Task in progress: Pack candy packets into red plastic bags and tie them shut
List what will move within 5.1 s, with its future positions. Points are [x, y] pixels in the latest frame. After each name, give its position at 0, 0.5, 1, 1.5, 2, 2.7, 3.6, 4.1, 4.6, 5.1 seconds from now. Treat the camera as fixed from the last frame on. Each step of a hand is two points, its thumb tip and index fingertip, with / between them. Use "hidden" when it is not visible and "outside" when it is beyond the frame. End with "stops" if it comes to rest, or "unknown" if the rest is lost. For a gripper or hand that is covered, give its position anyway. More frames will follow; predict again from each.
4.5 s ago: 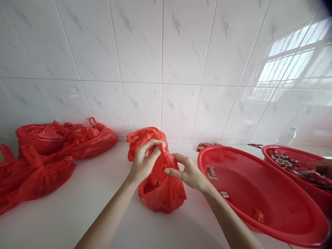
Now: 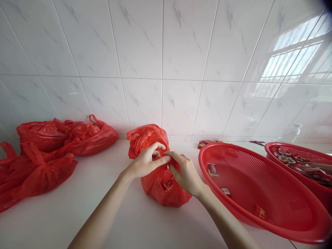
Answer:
red plastic bag of candy: [165, 185] [166, 185] [166, 183] [168, 183] [167, 183] [166, 181] [157, 177] [160, 181] [161, 186] [161, 187]
left hand: [169, 158]/[166, 152] [165, 160]/[167, 167] [165, 155]/[166, 159] [160, 154]/[163, 151] [162, 160]/[165, 154] [154, 147]/[155, 144] [147, 142]/[145, 141] [160, 149]/[160, 144] [156, 163]/[157, 156] [160, 180]/[164, 175]
right hand: [173, 165]/[163, 156] [175, 163]/[167, 159] [172, 162]/[162, 160] [173, 158]/[171, 159] [174, 163]/[169, 162] [174, 168]/[172, 169] [178, 167]/[175, 172] [172, 157]/[173, 159] [170, 160]/[169, 161] [169, 161]/[167, 162]

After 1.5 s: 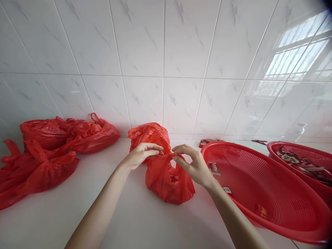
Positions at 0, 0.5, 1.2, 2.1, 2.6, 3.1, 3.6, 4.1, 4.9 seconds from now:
red plastic bag of candy: [169, 181] [168, 182] [167, 179] [159, 175] [161, 179] [162, 184] [162, 186] [161, 179] [170, 185]
left hand: [161, 152]/[164, 150] [164, 158]/[167, 152] [156, 146]/[157, 142] [149, 141]/[146, 140] [162, 147]/[162, 143] [157, 161]/[158, 154] [161, 178]/[165, 173] [160, 165]/[166, 162] [170, 169]/[169, 162]
right hand: [175, 156]/[173, 158] [175, 162]/[171, 160] [176, 166]/[174, 168] [179, 166]/[177, 171] [174, 155]/[174, 158] [171, 159]/[171, 159] [171, 159]/[169, 161] [164, 173]/[163, 169] [170, 160]/[175, 167]

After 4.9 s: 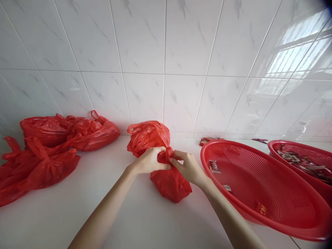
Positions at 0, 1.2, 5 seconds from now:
red plastic bag of candy: [171, 182] [167, 175] [172, 174]
left hand: [171, 167]/[169, 160] [162, 157]/[148, 157] unknown
right hand: [171, 158]/[175, 165] [179, 165]/[182, 171] [140, 217]/[150, 224]

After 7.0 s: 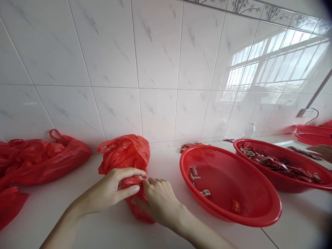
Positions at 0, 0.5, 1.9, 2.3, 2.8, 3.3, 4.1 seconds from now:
red plastic bag of candy: [141, 203] [142, 201] [132, 210] [133, 218] [139, 219] [131, 202] hidden
left hand: [139, 189]/[145, 174] [134, 188]/[132, 195] [142, 182]/[138, 186] [133, 171]/[131, 180] [137, 190]/[143, 172] [121, 165]/[127, 166] unknown
right hand: [136, 198]/[144, 192] [150, 183]/[148, 189] [140, 185]/[144, 194] [129, 201]/[133, 201] [134, 187]/[136, 196] [132, 194]/[131, 181] [185, 157]/[183, 151]

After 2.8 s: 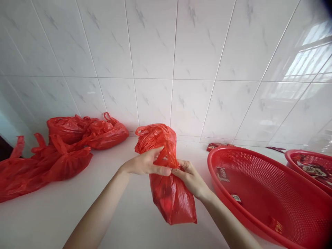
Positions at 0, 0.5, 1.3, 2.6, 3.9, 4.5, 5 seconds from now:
red plastic bag of candy: [172, 194] [166, 178] hidden [75, 162] stops
bundle of crumpled red plastic bags: [155, 138] [155, 138] [155, 138] [155, 138] [158, 145] [156, 145] [149, 155]
empty red plastic bag: hidden hidden hidden hidden hidden [151, 160] [175, 143]
left hand: [171, 170]/[175, 157] [159, 145]/[162, 148] unknown
right hand: [168, 167]/[169, 175] [167, 172]/[165, 161] [228, 151]/[224, 145] [250, 161]/[245, 154] [166, 172]/[169, 154] [166, 166]/[168, 146] [192, 143]/[189, 147]

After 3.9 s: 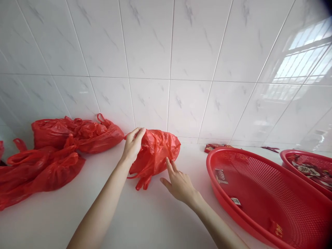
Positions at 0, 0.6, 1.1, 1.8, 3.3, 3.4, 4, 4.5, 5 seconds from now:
bundle of crumpled red plastic bags: [156, 149] [153, 149] [146, 159] [141, 145] stops
empty red plastic bag: hidden [148, 165] [173, 147] [189, 151] [185, 163] [179, 168] [179, 182] [177, 177] [170, 181]
left hand: [147, 129]/[146, 137] [143, 129]/[144, 131] [155, 136]/[161, 137] [159, 141]/[160, 133] [173, 170]/[159, 179] [161, 169]/[153, 175] [175, 180]/[179, 186] [169, 177]/[169, 182] [145, 188]/[155, 184]
right hand: [164, 177]/[167, 158] [165, 171]/[166, 149] [192, 147]/[188, 151] [205, 148]/[201, 141] [188, 177]/[189, 188] [194, 178]/[192, 185] [192, 190]/[185, 182] [194, 181]/[188, 178] [187, 195]/[185, 181]

